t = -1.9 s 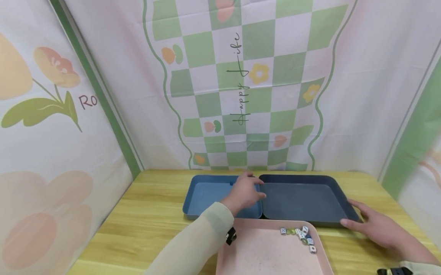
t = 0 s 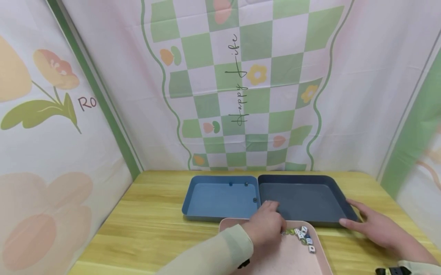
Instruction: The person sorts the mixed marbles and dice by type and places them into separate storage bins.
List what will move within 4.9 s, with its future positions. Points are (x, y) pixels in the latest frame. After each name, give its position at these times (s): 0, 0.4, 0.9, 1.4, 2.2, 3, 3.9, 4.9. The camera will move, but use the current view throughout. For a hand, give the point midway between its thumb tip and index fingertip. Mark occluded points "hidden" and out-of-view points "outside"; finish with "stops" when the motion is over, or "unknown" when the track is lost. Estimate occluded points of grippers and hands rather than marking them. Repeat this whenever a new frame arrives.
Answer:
white die: (284, 232) (282, 233) (279, 237) (280, 240) (280, 241) (281, 228) (277, 211) (274, 211)
left hand: (291, 235) (287, 238) (287, 242) (288, 244) (288, 246) (291, 230) (287, 214) (287, 193)

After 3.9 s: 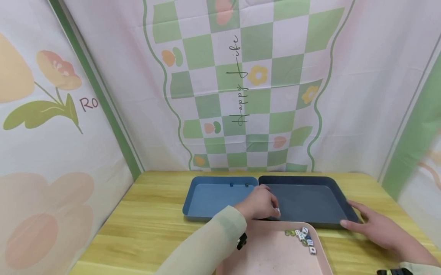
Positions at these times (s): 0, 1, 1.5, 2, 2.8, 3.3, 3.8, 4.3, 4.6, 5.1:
left hand: (288, 214) (287, 193) (291, 201) (298, 210) (299, 233) (297, 234) (294, 234) (292, 236) stops

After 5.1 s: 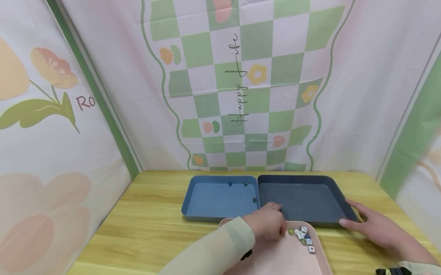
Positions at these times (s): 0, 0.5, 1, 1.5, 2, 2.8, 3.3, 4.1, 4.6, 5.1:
yellow-green glass marble: hidden hidden hidden hidden (246, 190) (239, 191) (238, 192) (254, 196) stops
left hand: (291, 238) (296, 231) (291, 221) (276, 201) (258, 191) (249, 190) (249, 188) (250, 190) (253, 191) (269, 194)

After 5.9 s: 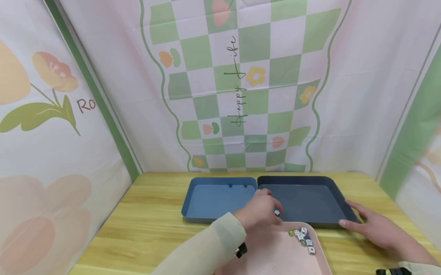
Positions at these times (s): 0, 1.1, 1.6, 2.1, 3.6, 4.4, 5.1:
left hand: (292, 218) (301, 232) (301, 237) (298, 240) (279, 234) (273, 233) (281, 231)

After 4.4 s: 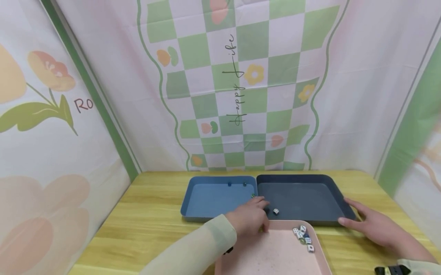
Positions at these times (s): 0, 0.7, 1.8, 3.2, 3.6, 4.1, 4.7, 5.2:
left hand: (272, 232) (280, 229) (250, 191) (243, 188) (248, 185) (269, 192) (296, 217) (302, 229)

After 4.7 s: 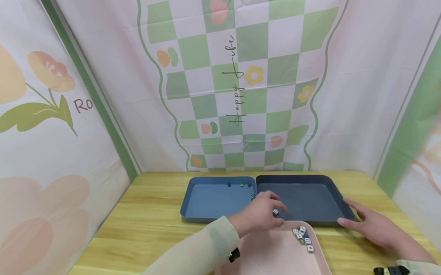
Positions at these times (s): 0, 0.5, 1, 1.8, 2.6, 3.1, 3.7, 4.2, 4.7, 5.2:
white die: (295, 231) (295, 231) (295, 231) (293, 233) (290, 236) (290, 227) (270, 200) (267, 198) (268, 197) (280, 204)
left hand: (295, 217) (302, 230) (304, 232) (303, 234) (300, 240) (302, 228) (283, 202) (279, 200) (279, 198) (281, 193)

